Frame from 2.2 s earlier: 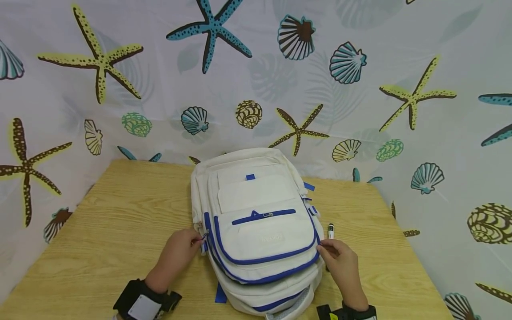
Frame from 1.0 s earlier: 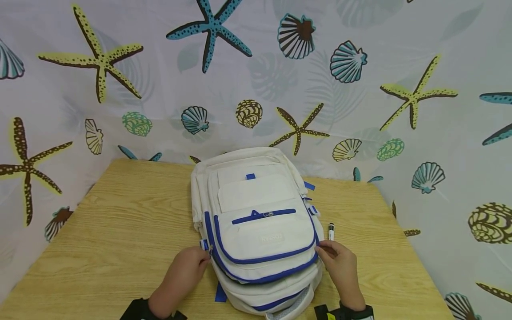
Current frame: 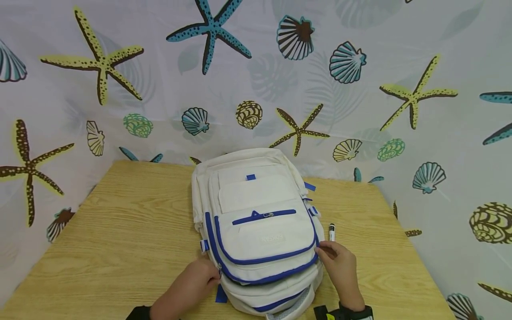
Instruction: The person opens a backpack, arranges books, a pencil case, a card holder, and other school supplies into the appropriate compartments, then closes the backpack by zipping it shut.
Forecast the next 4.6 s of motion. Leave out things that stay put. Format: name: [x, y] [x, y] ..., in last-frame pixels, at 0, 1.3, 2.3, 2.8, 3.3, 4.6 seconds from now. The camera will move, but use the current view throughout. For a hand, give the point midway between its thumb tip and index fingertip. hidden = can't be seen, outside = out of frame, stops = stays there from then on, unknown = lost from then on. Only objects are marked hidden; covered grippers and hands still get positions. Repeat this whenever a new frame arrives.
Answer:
left hand: [221, 278] [235, 293] [255, 295] [261, 295] [262, 291] [254, 273]
right hand: [316, 242] [315, 242] [315, 242] [316, 244] [308, 256] [259, 287]

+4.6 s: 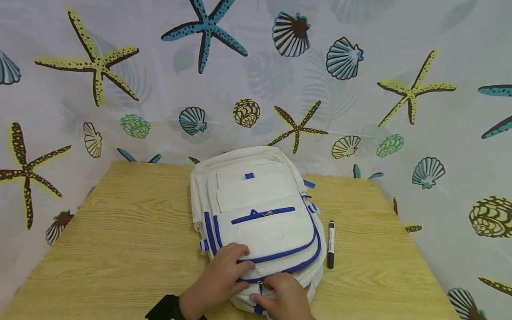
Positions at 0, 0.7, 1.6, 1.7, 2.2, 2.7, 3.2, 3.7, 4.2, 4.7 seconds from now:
left hand: [254, 271] [254, 262] [250, 256] stops
right hand: [258, 286] [266, 284] [276, 279] [279, 279] [288, 275] [300, 270] [310, 266] [320, 259] [325, 250] [327, 242]

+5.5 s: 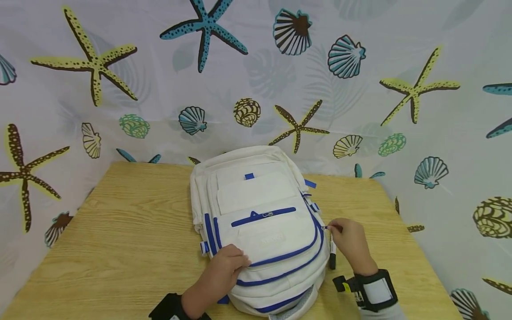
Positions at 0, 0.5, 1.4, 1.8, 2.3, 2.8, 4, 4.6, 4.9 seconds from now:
right hand: [327, 223] [319, 211] [314, 200] [310, 196] [306, 190] [303, 184] [297, 190] [303, 194] [308, 199]

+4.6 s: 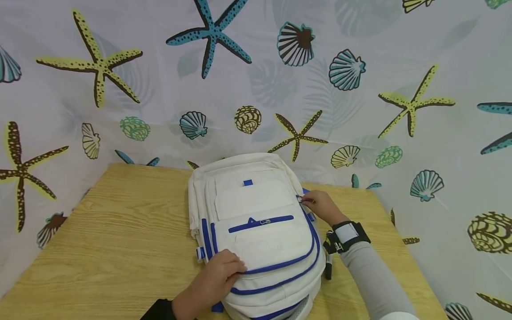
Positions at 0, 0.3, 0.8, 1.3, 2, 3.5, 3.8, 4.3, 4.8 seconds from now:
right hand: [301, 201] [306, 206] [311, 212] [312, 216] [315, 220] [326, 242] [327, 246] [329, 253] [328, 262]

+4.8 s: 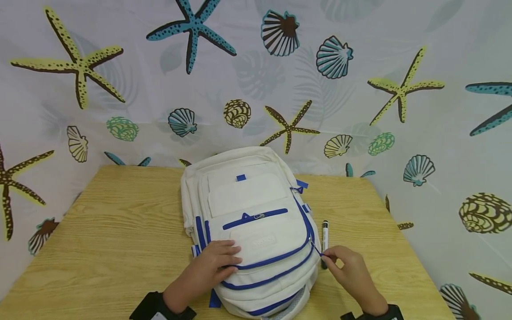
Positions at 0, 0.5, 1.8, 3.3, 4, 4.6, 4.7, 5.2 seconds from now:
right hand: [321, 252] [317, 260] [289, 275] [256, 284] [244, 285] [245, 291] [247, 292] [259, 285]

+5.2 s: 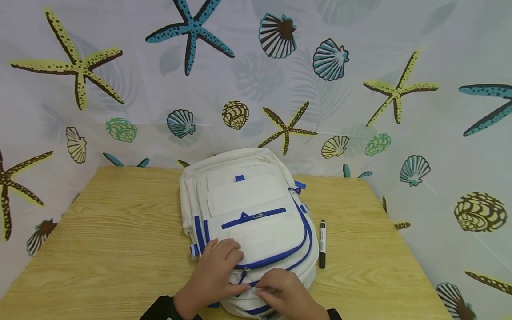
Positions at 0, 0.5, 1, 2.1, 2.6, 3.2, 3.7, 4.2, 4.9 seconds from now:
left hand: [248, 266] [240, 265] [235, 265] [234, 268] [230, 267] [222, 265] [215, 260] [207, 249] [204, 238]
right hand: [257, 284] [267, 274] [270, 257] [265, 253] [264, 248] [264, 246] [266, 243] [266, 240] [267, 239]

